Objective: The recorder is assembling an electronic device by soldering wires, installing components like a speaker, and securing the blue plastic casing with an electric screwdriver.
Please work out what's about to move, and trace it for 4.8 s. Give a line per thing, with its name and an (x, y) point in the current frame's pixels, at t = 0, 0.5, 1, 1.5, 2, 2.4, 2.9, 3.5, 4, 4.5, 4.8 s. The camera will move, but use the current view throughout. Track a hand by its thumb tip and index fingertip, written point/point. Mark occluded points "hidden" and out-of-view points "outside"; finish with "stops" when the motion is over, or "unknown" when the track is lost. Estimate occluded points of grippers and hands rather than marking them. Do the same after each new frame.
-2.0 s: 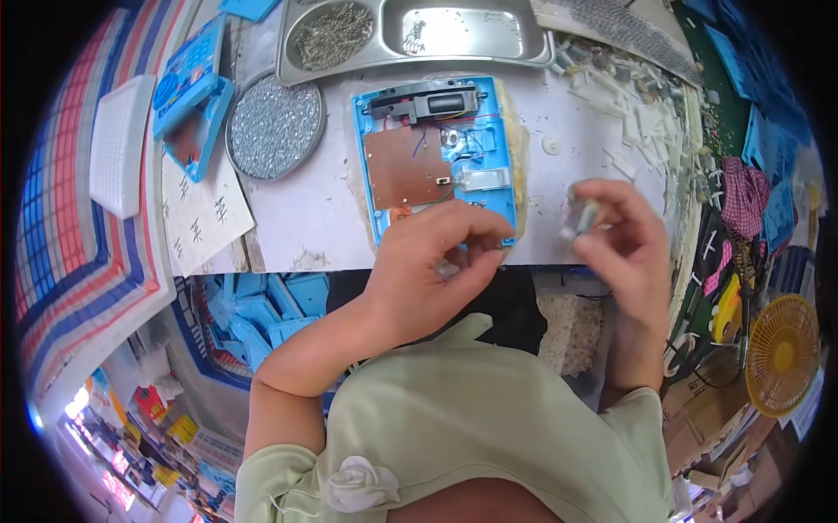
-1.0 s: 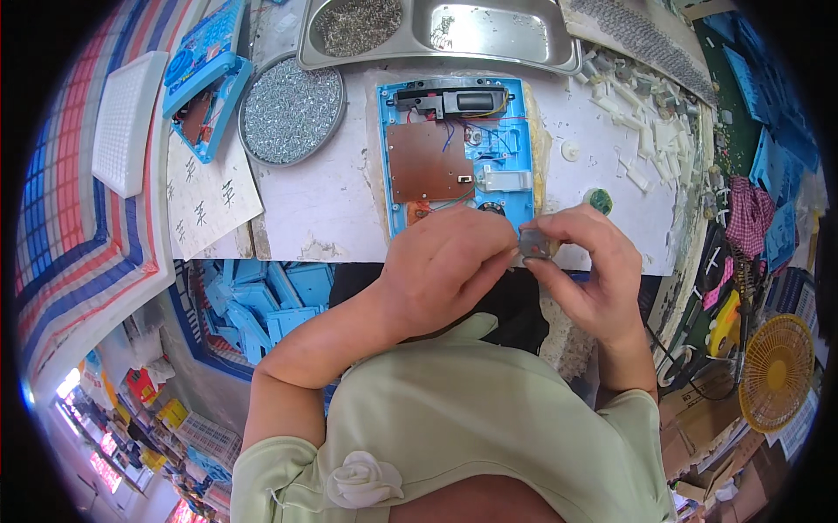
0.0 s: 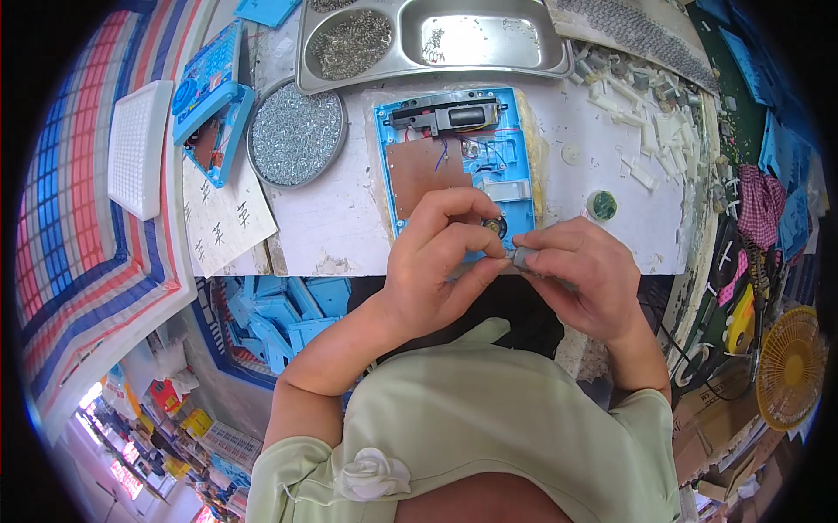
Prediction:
small silver motor: (522, 258) (613, 166) (569, 134) (508, 150) hidden hidden hidden hidden (511, 150) stops
black soldering iron: (761, 311) (761, 311) (761, 311) (761, 311) (761, 311) (761, 311) (761, 311) (761, 311) (761, 311) (759, 313) (749, 354)
pair of yellow wires: hidden hidden hidden hidden hidden (450, 171) (493, 142) (507, 145) (504, 149) stops
pair of red and blue wires: hidden hidden hidden hidden hidden (434, 155) (370, 148) stops
left hand: (495, 259)/(495, 244) (482, 173)/(487, 127) (463, 180)/(485, 164) (447, 215)/(465, 184) (438, 212)/(460, 187) (427, 222)/(447, 194) (444, 192)/(453, 154) (485, 159)/(494, 139) (489, 157)/(492, 145) stops
right hand: (524, 271)/(528, 256) (609, 182)/(626, 147) (568, 153)/(575, 122) (524, 161)/(521, 138) (476, 171)/(443, 148) (471, 162)/(462, 146) (493, 148)/(492, 139) (507, 152)/(514, 141) (599, 192)/(609, 187) (772, 318)/(771, 294) (752, 386)/(758, 342)

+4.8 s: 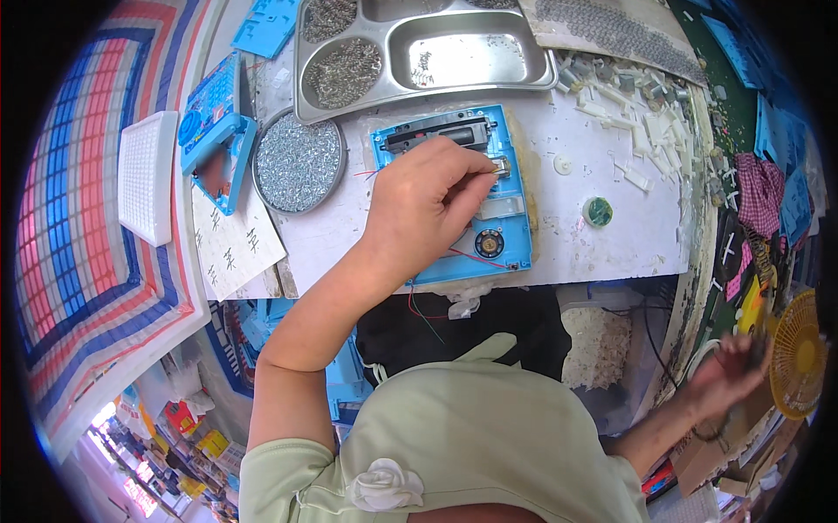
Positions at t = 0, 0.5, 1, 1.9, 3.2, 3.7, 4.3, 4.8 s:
black soldering iron: (758, 345) (532, 130) (535, 136) (600, 248) (578, 243) (587, 242) (586, 226) (576, 220)
right hand: (762, 378)/(767, 332) (516, 176)/(541, 109) (510, 174)/(541, 110) (581, 261)/(595, 232) (564, 258)/(578, 237) (574, 256)/(590, 235) (568, 240)/(582, 217) (560, 235)/(570, 216)

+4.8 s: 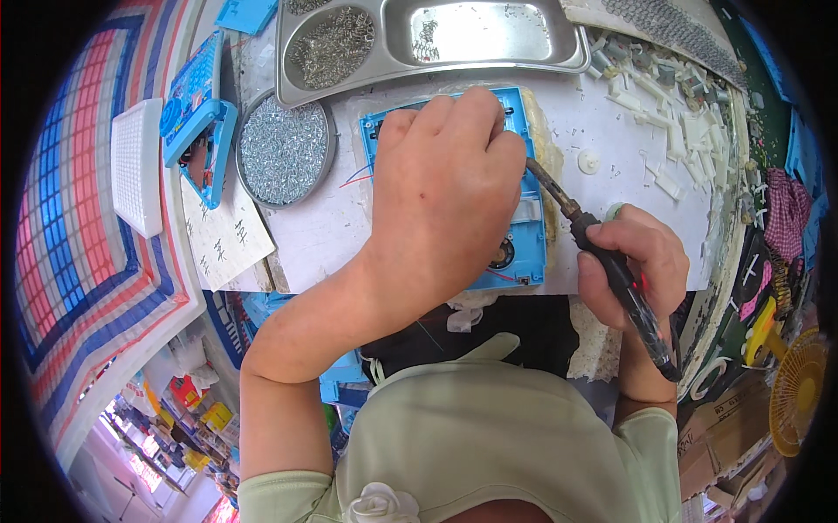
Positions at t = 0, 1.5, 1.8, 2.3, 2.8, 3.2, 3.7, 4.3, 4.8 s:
black soldering iron: (606, 256) (629, 255) (630, 253) (650, 252) (634, 236) (515, 101) (497, 108) (512, 95) (536, 170)
pair of red and blue wires: (356, 177) (356, 177) (356, 177) (394, 163) (441, 150) (445, 139) (433, 145) (438, 141) (453, 157)
left hand: (495, 168)/(497, 163) (494, 166)/(496, 160) (491, 166)/(493, 161) (444, 167)/(445, 133) (430, 160)/(436, 145) (452, 152)/(453, 136) (443, 152)/(451, 146) (447, 155)/(453, 150) (453, 168)/(441, 158)
right hand: (579, 249)/(594, 232) (598, 251)/(622, 222) (600, 250)/(623, 220) (624, 252)/(647, 221) (609, 234)/(637, 193) (483, 147)/(473, 57) (465, 138)/(447, 53) (466, 139)/(472, 45) (497, 196)/(510, 138)

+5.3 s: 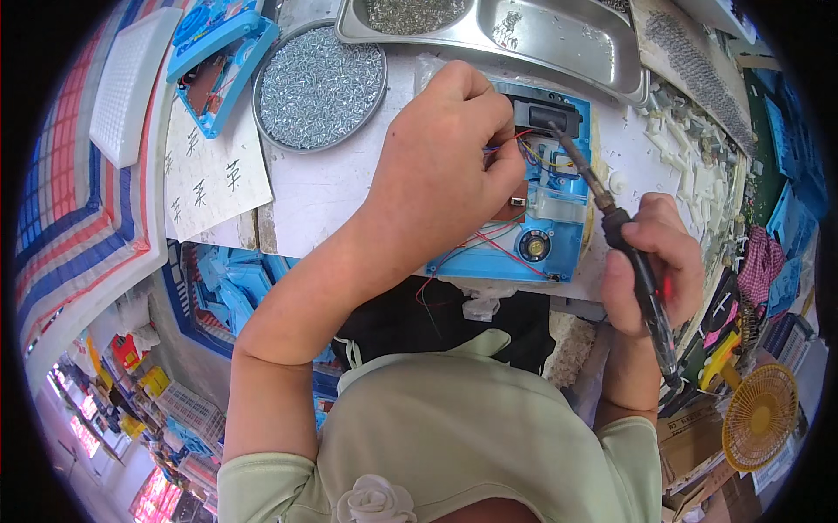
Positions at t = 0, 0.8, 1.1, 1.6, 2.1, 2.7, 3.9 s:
black soldering iron: (630, 251) (612, 250) (613, 249) (623, 246) (618, 234) (639, 263) (669, 265)
left hand: (505, 143)/(493, 137) (504, 143)/(495, 136) (504, 143)/(494, 136) (503, 141)/(494, 135) (506, 140)/(496, 135) (506, 139)/(497, 134) (540, 202)/(551, 189)
right hand: (607, 247)/(632, 223) (584, 240)/(606, 222) (589, 241)/(604, 227) (601, 242)/(616, 217) (595, 228)/(609, 204) (619, 259)/(640, 234) (648, 264)/(674, 239)

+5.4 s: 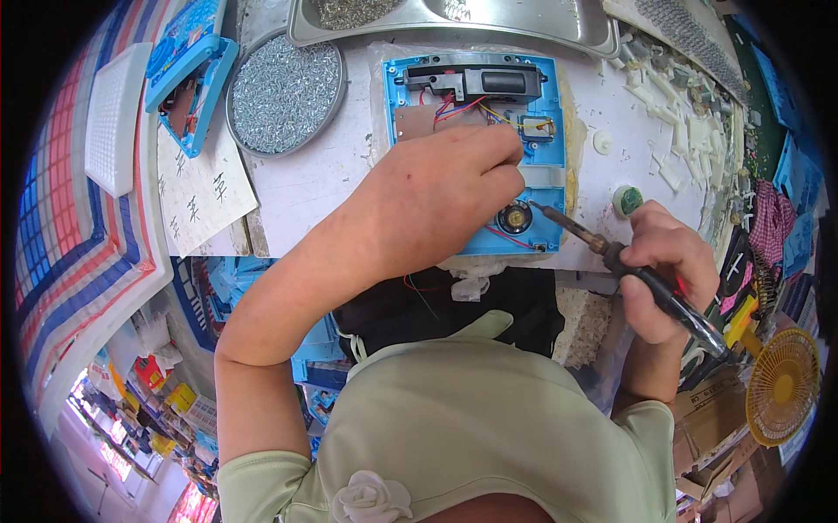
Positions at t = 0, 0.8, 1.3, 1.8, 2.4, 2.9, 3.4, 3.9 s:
black soldering iron: (638, 275) (676, 268) (681, 270) (681, 274) (656, 272) (663, 279) (749, 324) (766, 382)
left hand: (487, 200)/(507, 187) (489, 201)/(509, 193) (485, 202)/(507, 191) (496, 196)/(512, 190) (496, 196)/(510, 192) (495, 199)/(508, 193) (490, 193)/(501, 187) (467, 201)/(486, 190)
right hand: (620, 281)/(627, 250) (643, 280)/(654, 246) (644, 278)/(655, 244) (636, 280)/(648, 250) (609, 278)/(614, 253) (611, 274)/(621, 243) (753, 332)/(758, 313) (763, 375)/(766, 372)

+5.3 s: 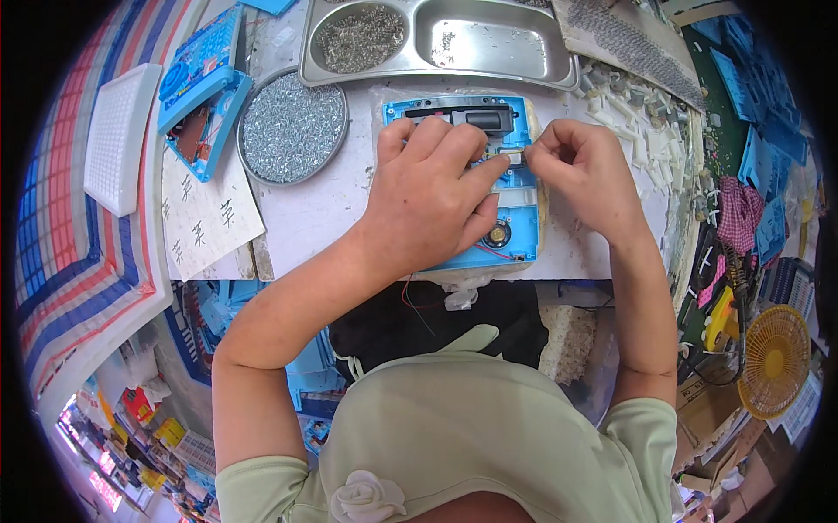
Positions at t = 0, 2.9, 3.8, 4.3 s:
blue plastic back cover: hidden (429, 72) (463, 181) (466, 179)
left hand: (483, 199)/(504, 162) (382, 57)/(404, 42) (433, 212)/(386, 134) (400, 200)/(387, 159)

